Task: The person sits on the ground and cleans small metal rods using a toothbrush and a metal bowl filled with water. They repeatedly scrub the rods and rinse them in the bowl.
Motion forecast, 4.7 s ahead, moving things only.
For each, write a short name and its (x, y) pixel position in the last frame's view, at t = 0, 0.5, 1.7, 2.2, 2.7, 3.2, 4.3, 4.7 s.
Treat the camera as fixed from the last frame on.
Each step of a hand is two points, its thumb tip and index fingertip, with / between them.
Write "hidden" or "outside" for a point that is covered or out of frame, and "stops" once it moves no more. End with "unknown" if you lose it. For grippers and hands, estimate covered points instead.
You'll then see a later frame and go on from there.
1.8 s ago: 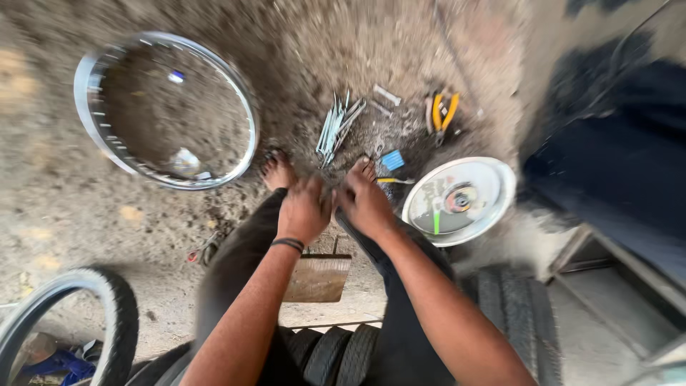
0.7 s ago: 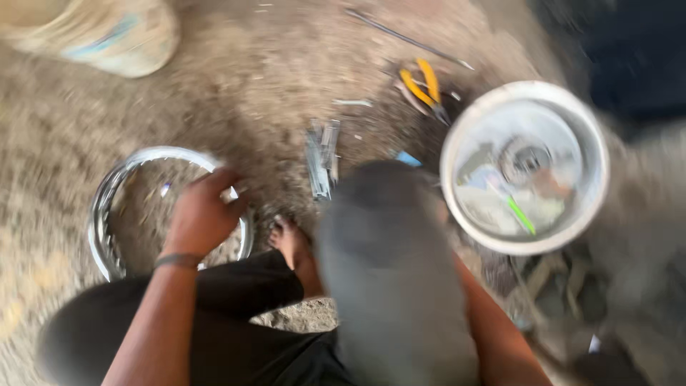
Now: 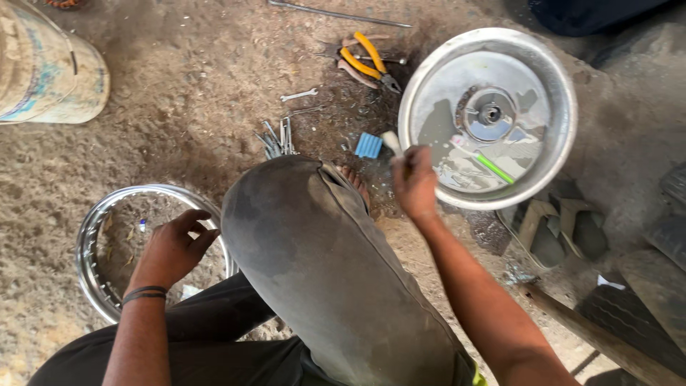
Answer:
green and white toothbrush: (485, 161) (485, 161) (438, 148) (446, 146) (641, 123) outside (427, 148) (391, 155)
yellow-handled brush: (398, 152) (403, 180) (450, 232) (450, 232) (450, 232) hidden hidden hidden
thin metal spoke rod: hidden hidden hidden hidden (543, 146) (568, 123) (437, 23) (387, 142)
left hand: (214, 232)/(208, 213) (214, 234)/(209, 216) (212, 243)/(209, 233) (250, 217)/(249, 194) (413, 177)/(413, 161) (519, 140)/(523, 130) (414, 82)/(407, 91) (382, 111)/(410, 107)
right hand: (398, 160)/(409, 159) (405, 187)/(408, 188) (448, 157)/(447, 145) (455, 161)/(452, 147) (602, 143)/(595, 137) (636, 102)/(632, 100) (392, 148)/(407, 146) (383, 166)/(393, 154)

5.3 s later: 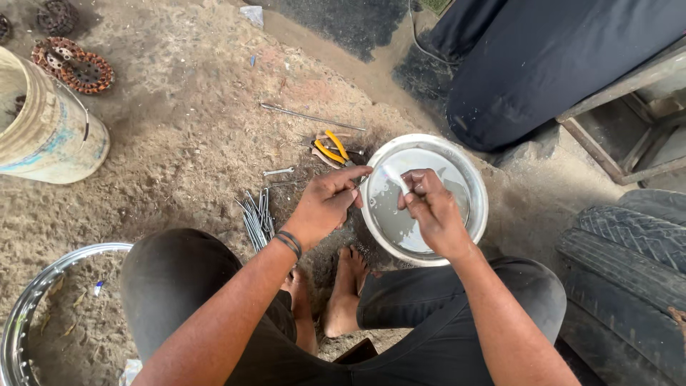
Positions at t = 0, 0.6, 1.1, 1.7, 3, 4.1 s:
green and white toothbrush: (403, 187) (396, 184) (414, 178) (413, 177) (401, 192) (414, 193)
thin metal spoke rod: (362, 181) (374, 187) (379, 180) (385, 192) stops
left hand: (350, 195)/(367, 174) (360, 196)/(378, 182) (364, 196)/(381, 179) (371, 200)/(375, 208) (371, 196)/(365, 201) (360, 211)/(364, 202)
right hand: (407, 196)/(405, 187) (403, 188)/(399, 181) (407, 182)/(405, 178) (395, 181)/(397, 174) (409, 197)/(411, 196) (413, 197)/(417, 193)

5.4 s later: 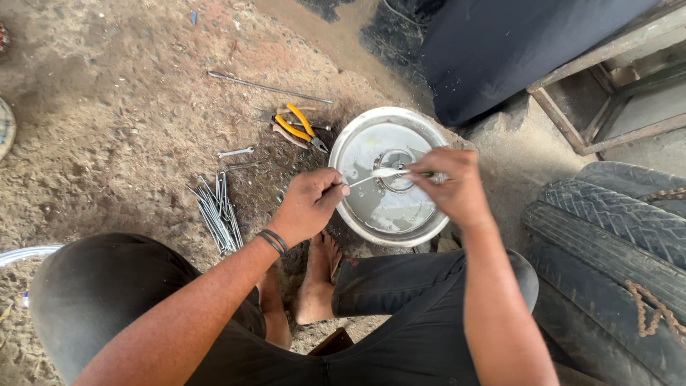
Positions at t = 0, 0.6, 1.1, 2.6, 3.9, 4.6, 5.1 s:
green and white toothbrush: (412, 173) (426, 174) (390, 180) (400, 170) (405, 173) (387, 181) (394, 162)
thin metal spoke rod: (361, 181) (364, 180) (360, 182) (351, 173) (353, 179) (353, 191) (339, 160)
right hand: (402, 173)/(405, 173) (413, 173)/(418, 174) (392, 181)/(395, 177) (405, 175)/(409, 170) (396, 177)/(403, 171) (373, 190)/(373, 186) (393, 175)/(388, 167)

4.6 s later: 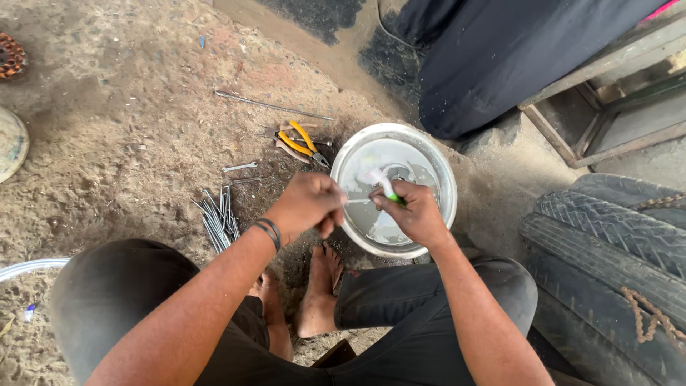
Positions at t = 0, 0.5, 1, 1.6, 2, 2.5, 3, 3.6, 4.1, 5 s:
green and white toothbrush: (389, 191) (396, 173) (398, 184) (415, 179) (406, 181) (417, 182) (409, 181) (419, 175) (415, 179) (411, 185)
thin metal spoke rod: (357, 200) (344, 171) (353, 186) (359, 187) (356, 190) (361, 190) (357, 191) (360, 187) (360, 192) (359, 197)
left hand: (344, 195)/(342, 206) (341, 191)/(340, 202) (343, 195)/(343, 197) (340, 199)/(339, 198) (340, 200)/(339, 200) (341, 201)/(339, 199) (341, 200)/(337, 198) (337, 202)/(331, 210) (340, 204)/(330, 215) (338, 205)/(328, 216)
right hand: (376, 200)/(376, 196) (395, 186)/(390, 178) (398, 187)/(398, 185) (412, 182)/(414, 178) (408, 184)/(412, 180) (412, 184)/(415, 179) (405, 189)/(408, 183) (420, 181)/(424, 175) (409, 182)/(416, 180) (407, 191)/(410, 184)

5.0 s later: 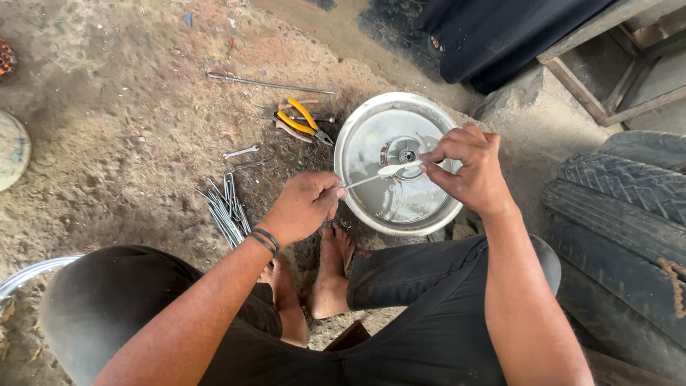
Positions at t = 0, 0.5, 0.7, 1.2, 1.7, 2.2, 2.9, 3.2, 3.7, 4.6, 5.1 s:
green and white toothbrush: (418, 163) (405, 166) (386, 172) (414, 164) (414, 161) (423, 161) (388, 173) (393, 171) (424, 169) (406, 162) (428, 159)
left hand: (341, 191)/(331, 204) (341, 190)/(332, 202) (339, 190)/(334, 201) (340, 190)/(336, 204) (344, 194)/(344, 212) (342, 194)/(345, 211) (342, 190)/(342, 195) (337, 194)/(346, 184) (332, 199)/(341, 188) (339, 180)/(332, 181) (333, 179)/(330, 194)
right hand: (414, 170)/(416, 163) (404, 174)/(408, 169) (402, 177)/(405, 170) (421, 169)/(424, 164) (419, 168)/(421, 161) (416, 166)/(420, 162) (403, 175)/(407, 171) (405, 173)/(407, 166) (423, 171)/(425, 167) (414, 167)/(421, 162) (427, 163)/(434, 157)

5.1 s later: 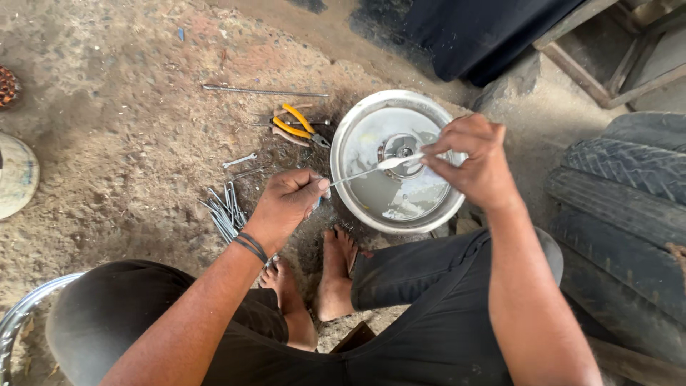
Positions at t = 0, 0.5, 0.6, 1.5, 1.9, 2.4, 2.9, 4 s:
green and white toothbrush: (419, 155) (396, 161) (402, 163) (396, 172) (386, 177) (380, 173) (377, 186) (381, 174)
thin metal spoke rod: (354, 176) (345, 180) (347, 181) (348, 186) (346, 187) (333, 174) (334, 183) (336, 190)
left hand: (325, 183)/(325, 198) (329, 186)/(326, 197) (329, 186)/(324, 197) (330, 191)/(325, 184) (333, 192)/(332, 183) (318, 175)/(315, 177) (315, 177)/(311, 180) (331, 197)/(328, 207)
right hand: (419, 159)/(425, 153) (396, 171)/(400, 163) (403, 168)/(407, 162) (400, 174)/(402, 168) (395, 180)/(397, 175) (376, 187)/(382, 178) (359, 186)/(357, 179) (374, 178)/(372, 169)

